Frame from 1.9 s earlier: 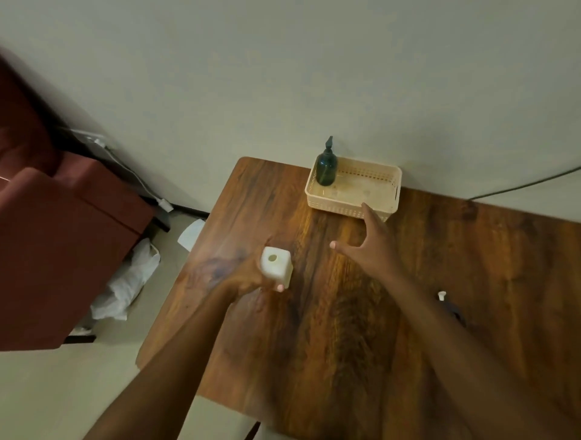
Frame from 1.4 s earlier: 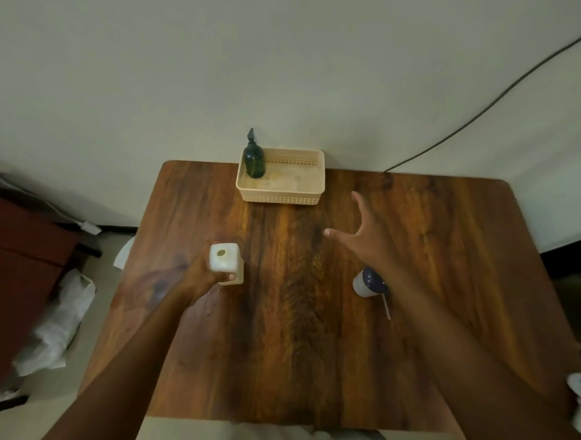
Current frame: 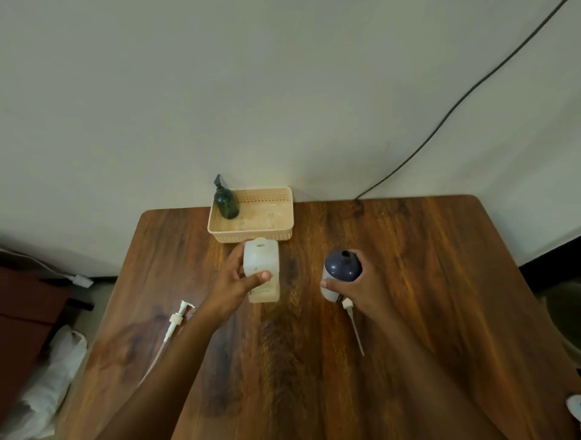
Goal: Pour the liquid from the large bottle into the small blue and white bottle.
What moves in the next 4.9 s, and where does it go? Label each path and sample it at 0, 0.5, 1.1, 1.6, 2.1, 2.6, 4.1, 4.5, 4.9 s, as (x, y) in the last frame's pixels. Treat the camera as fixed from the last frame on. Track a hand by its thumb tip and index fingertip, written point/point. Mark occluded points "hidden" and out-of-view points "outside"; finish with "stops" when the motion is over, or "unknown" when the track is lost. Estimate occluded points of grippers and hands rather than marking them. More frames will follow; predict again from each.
large translucent square bottle: (262, 269) (237, 207) (224, 131) (231, 120) (236, 111) (234, 74) (247, 34) (243, 16) (241, 12)
small blue and white bottle: (340, 274) (330, 218) (342, 168) (370, 170) (398, 171) (433, 160) (451, 144) hidden hidden
left hand: (269, 273)/(260, 241) (245, 187)/(247, 154) (243, 113)/(257, 43) (258, 110)/(270, 22) (266, 108)/(275, 11) (279, 83)/outside (283, 58)/outside (293, 42)/outside (287, 39)/outside
right hand: (321, 285)/(340, 253) (307, 218)/(324, 184) (294, 176)/(318, 121) (299, 171)/(329, 109) (307, 168)/(339, 104) (314, 160)/(350, 97) (322, 145)/(365, 82) (328, 141)/(373, 69) (329, 137)/(371, 67)

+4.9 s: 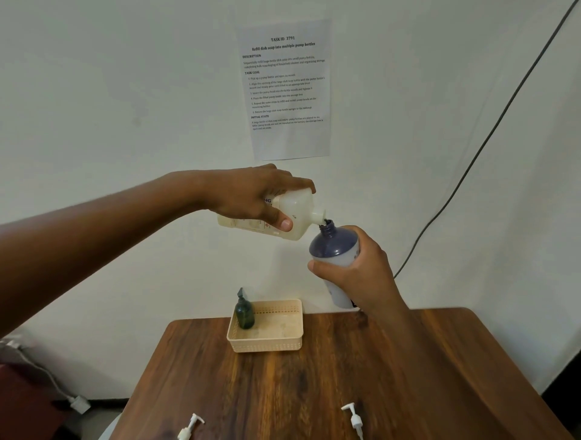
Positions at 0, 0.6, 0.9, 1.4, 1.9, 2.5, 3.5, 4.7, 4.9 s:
large translucent square bottle: (273, 213) (273, 210) (273, 210) (271, 207) (271, 206) (271, 202) (271, 198) (273, 194) (272, 193)
left hand: (292, 223)/(314, 185) (294, 223)/(316, 188) (294, 223)/(316, 187) (292, 220)/(315, 187) (292, 220)/(314, 190) (293, 218)/(314, 188) (293, 215)/(313, 187) (292, 211)/(319, 179) (292, 210)/(319, 178)

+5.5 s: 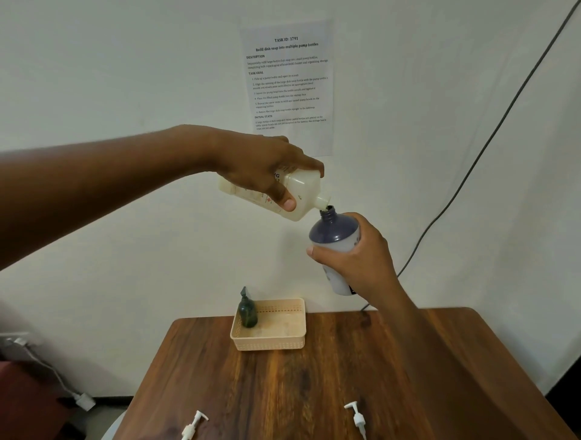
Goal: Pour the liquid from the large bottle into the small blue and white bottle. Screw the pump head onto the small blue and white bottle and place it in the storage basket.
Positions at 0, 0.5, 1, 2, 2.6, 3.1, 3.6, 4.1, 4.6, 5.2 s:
large translucent square bottle: (276, 189) (273, 197) (269, 200) (206, 361) (206, 405) (205, 409) (210, 401) stops
small blue and white bottle: (337, 251) (334, 240) (330, 223) (252, 329) (238, 355) (246, 351) (302, 344) (389, 359) (408, 377) (353, 357)
white pump head with short tube: (359, 421) (359, 421) (359, 421) (359, 421) (359, 421) (359, 421) (359, 421) (359, 421) (356, 422) (310, 378)
left hand: (296, 209)/(319, 180) (298, 202)/(313, 173) (274, 182)/(278, 165) (205, 374)/(204, 340) (200, 423)/(200, 392) (207, 426)/(203, 390) (266, 379)/(256, 338) (361, 391)/(339, 362) (360, 406)/(355, 404) (313, 369)/(308, 356)
right hand: (311, 246)/(334, 218) (308, 232)/(332, 205) (305, 214)/(332, 188) (231, 339)/(252, 303) (219, 364)/(242, 329) (228, 361)/(250, 328) (283, 349)/(305, 322) (368, 363)/(390, 338) (387, 381)/(408, 357) (333, 364)/(351, 333)

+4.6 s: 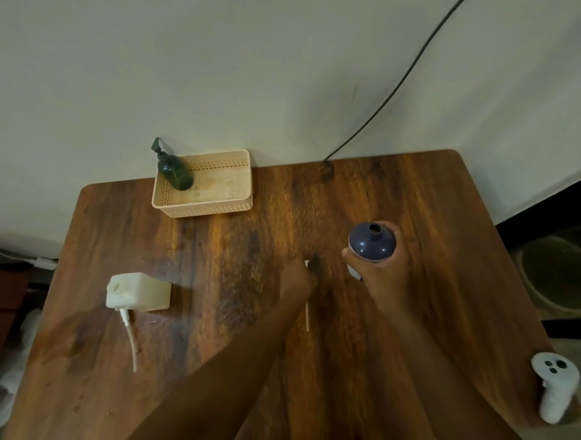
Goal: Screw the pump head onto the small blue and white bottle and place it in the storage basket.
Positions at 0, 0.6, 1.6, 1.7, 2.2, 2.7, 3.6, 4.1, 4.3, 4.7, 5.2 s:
small blue and white bottle: (370, 248) (298, 236) (98, 88) (91, 84) (93, 62) (118, 26) (136, 15) (128, 5) outside (127, 1) outside
white pump head with short tube: (307, 279) (252, 248) hidden hidden hidden hidden outside outside outside outside outside
left hand: (311, 267)/(306, 264) (254, 241)/(249, 226) unknown
right hand: (343, 254)/(374, 225) (270, 246)/(297, 205) (16, 89)/outside (7, 83)/outside (2, 53)/outside outside outside outside outside outside outside

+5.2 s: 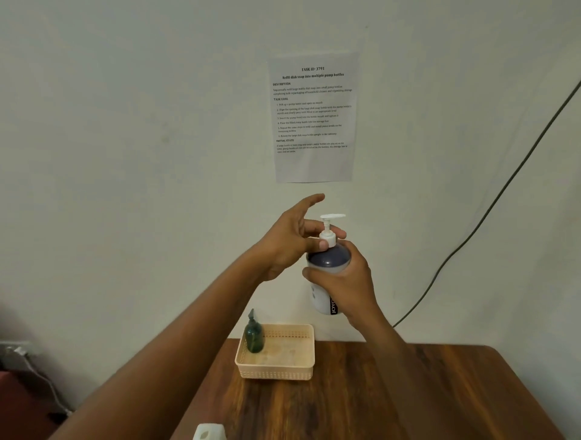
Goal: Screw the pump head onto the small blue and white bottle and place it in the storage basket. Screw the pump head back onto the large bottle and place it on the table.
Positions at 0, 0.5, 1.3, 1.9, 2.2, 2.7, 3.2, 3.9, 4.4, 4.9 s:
small blue and white bottle: (328, 276) (327, 278) (319, 286) (303, 298) (291, 305) (278, 315) (274, 328) (270, 335) stops
white pump head with short tube: (328, 236) (326, 237) (317, 241) (301, 257) (291, 277) (278, 297) (276, 315) (272, 325) stops
left hand: (326, 243)/(322, 198) (331, 243)/(313, 193) (325, 252)/(307, 202) (303, 261)/(293, 222) (269, 271)/(257, 244) (256, 309)/(243, 283) (254, 322)/(243, 298) (249, 333)/(239, 312) (237, 343)/(224, 321) (194, 387)/(178, 362)
right hand: (303, 267)/(329, 239) (302, 268)/(325, 244) (294, 278)/(315, 252) (288, 294)/(303, 265) (271, 303)/(295, 276) (260, 317)/(278, 295) (259, 333)/(275, 314) (257, 339)/(275, 321) (251, 345)/(274, 317) outside/(220, 377)

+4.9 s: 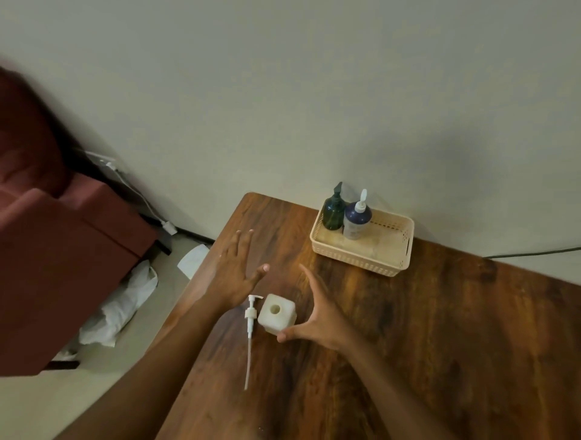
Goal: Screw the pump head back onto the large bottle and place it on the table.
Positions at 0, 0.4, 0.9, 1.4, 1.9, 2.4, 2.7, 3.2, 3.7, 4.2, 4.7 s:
large translucent square bottle: (278, 315) (277, 316) (282, 312) (300, 310) (375, 322) (480, 348) (526, 378) (537, 364) (556, 339) (578, 308) outside
white pump head with long tube: (251, 315) (251, 315) (250, 315) (261, 310) (316, 293) (462, 247) outside hidden outside outside outside
left hand: (268, 262)/(250, 229) (254, 281)/(239, 251) (259, 296)/(248, 270) (266, 306)/(271, 297) (320, 292)/(331, 280) (458, 238)/(466, 192) outside outside outside outside outside
right hand: (274, 338)/(299, 263) (262, 340)/(282, 289) (271, 329)/(291, 291) (286, 327)/(309, 289) (359, 331)/(392, 291) (445, 348)/(515, 309) (471, 364)/(578, 328) (493, 359)/outside (517, 331)/outside (541, 298)/outside (563, 277)/outside

